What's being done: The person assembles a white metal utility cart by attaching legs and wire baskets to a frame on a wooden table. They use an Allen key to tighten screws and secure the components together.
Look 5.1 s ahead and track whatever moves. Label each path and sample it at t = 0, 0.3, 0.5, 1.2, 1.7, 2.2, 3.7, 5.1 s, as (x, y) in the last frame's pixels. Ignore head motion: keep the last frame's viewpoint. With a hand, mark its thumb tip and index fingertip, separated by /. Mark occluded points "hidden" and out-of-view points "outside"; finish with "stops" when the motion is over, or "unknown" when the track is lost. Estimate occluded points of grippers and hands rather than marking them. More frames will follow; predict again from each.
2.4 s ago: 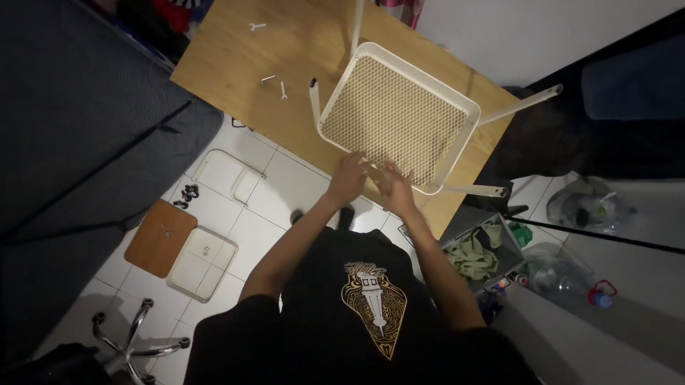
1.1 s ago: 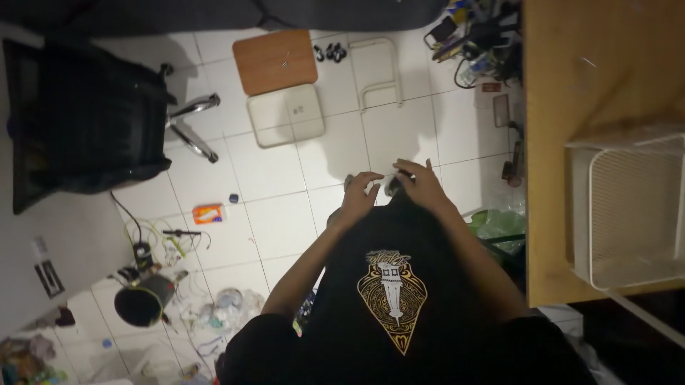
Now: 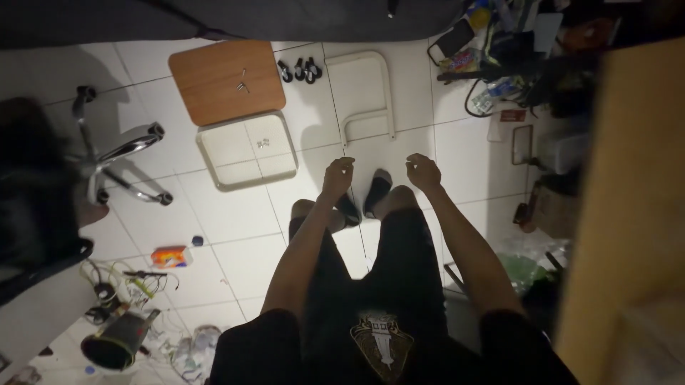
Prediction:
white curved tubular leg frame: (386, 96) (386, 96) (397, 103) (395, 99) (442, 113) (616, 108) hidden outside
white curved tubular leg frame: (386, 98) (386, 98) (398, 105) (395, 102) (438, 113) (589, 101) outside outside
left hand: (352, 163)/(354, 158) (351, 156)/(351, 149) (348, 156)/(337, 140) (339, 153)/(334, 143) (355, 149)/(346, 140) (437, 129)/(431, 118) outside outside
right hand: (406, 161)/(406, 156) (400, 145)/(406, 133) (395, 145)/(409, 125) (390, 132)/(400, 126) (418, 144)/(430, 135) (525, 142)/(536, 132) outside outside

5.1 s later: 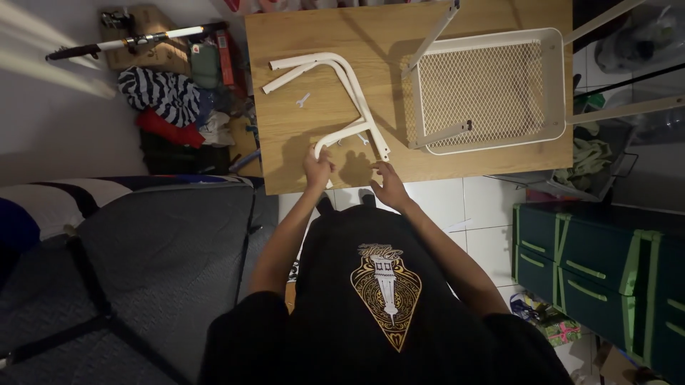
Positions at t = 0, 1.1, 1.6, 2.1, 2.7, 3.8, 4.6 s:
white curved tubular leg frame: (356, 98) (631, 79) (625, 46) (625, 32) outside (527, 32) (523, 40)
white curved tubular leg frame: (351, 101) (365, 100) stops
left hand: (325, 149)/(325, 146) (487, 177)/(492, 158) (499, 142)/(500, 118) (497, 145)/(508, 127) (496, 143)/(505, 131) (509, 164)/(517, 159) (508, 168)/(518, 160)
right hand: (371, 182)/(371, 166) (618, 111)/(623, 75) (610, 77)/(616, 46) (608, 73)/(615, 44) (571, 76)/(589, 52) (554, 102)/(564, 76) (554, 106)/(564, 80)

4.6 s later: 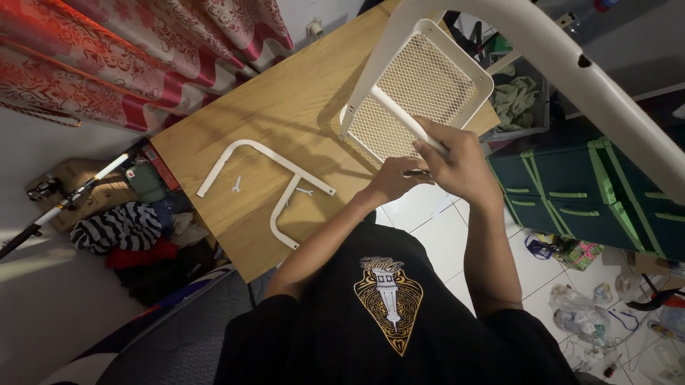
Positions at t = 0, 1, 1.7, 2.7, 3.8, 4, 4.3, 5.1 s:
white curved tubular leg frame: (372, 86) (371, 83) (378, 74) (383, 70) (392, 80) (395, 76) (393, 73) (398, 60)
left hand: (428, 180)/(433, 168) (390, 148)/(386, 131) (363, 110)/(353, 100) (363, 110)/(356, 93) (364, 115)/(361, 100) (364, 114)/(359, 98) (363, 110)/(358, 101) (368, 109)/(360, 101)
right hand: (418, 143)/(415, 117) (418, 145)/(413, 116) (382, 111)/(379, 78) (383, 108)/(379, 78) (359, 112)/(373, 79) (363, 86)/(357, 92) (363, 84)/(359, 89) (372, 71)/(367, 88)

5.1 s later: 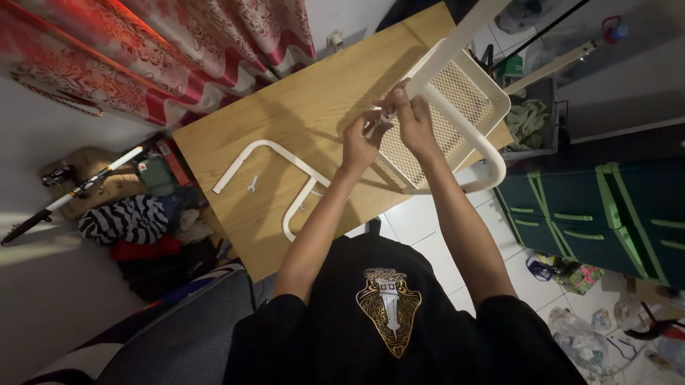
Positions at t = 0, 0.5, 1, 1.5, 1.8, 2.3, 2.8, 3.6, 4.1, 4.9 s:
white curved tubular leg frame: (424, 79) (441, 88) (485, 95) (539, 127) (670, 175) (571, 145) (459, 112) (535, 150) (472, 173) (368, 159)
left hand: (389, 123)/(382, 115) (388, 125)/(388, 114) (396, 132)/(389, 122) (471, 211)/(469, 189) (470, 209)/(469, 190) (454, 204)/(451, 185) (415, 199)/(417, 194) (447, 200)/(430, 189) (407, 191)/(400, 181) (349, 210)/(344, 198)
right hand: (399, 87)/(391, 103) (391, 108)/(385, 107) (392, 153)/(400, 127) (517, 177)/(512, 157) (469, 173)/(462, 145) (449, 174)/(452, 139) (444, 206)/(463, 180) (449, 214)/(444, 192) (425, 221)/(416, 188) (392, 227)/(381, 207)

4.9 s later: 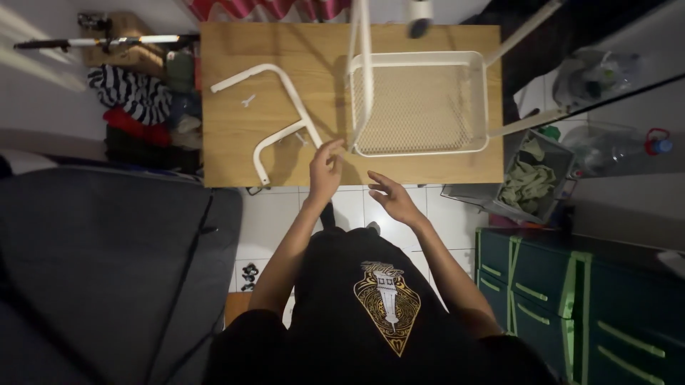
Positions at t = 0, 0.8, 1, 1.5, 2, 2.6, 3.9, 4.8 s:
white curved tubular leg frame: (299, 107) (299, 107) (299, 107) (299, 107) (276, 107) (278, 102) (528, 130) outside
left hand: (340, 155)/(340, 142) (339, 163)/(341, 159) (353, 159)/(356, 154) (309, 171)/(310, 167) (271, 178)/(257, 170) (278, 192)/(277, 186) (435, 246)/(443, 235) (562, 144)/(565, 124)
right hand: (370, 193)/(370, 172) (377, 168)/(390, 162) (380, 173)/(392, 164) (349, 183)/(350, 177) (316, 155)/(314, 139) (329, 154)/(329, 137) (451, 219)/(463, 200) (682, 104)/(684, 84)

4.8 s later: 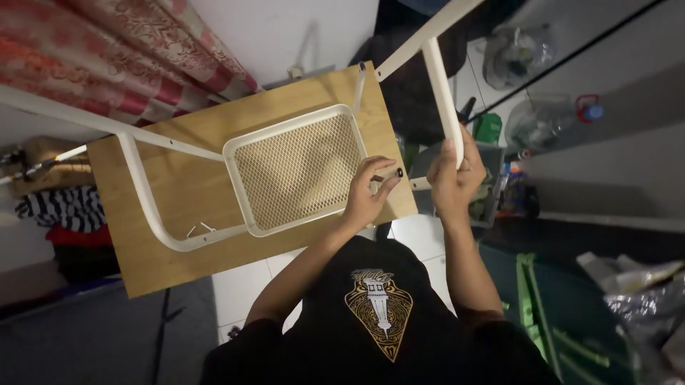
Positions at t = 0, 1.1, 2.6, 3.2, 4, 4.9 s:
white curved tubular leg frame: (428, 37) (393, 20) (373, 35) (377, 36) (380, 45) (402, 7)
left hand: (398, 179)/(394, 162) (405, 183)/(400, 160) (401, 179)/(399, 167) (401, 177)/(399, 164) (403, 180)/(404, 162) (386, 59)/(382, 43)
right hand: (448, 141)/(451, 121) (424, 109)/(423, 93) (396, 127)/(404, 103) (411, 129)/(401, 110) (414, 136)/(409, 115) (381, 45)/(386, 31)

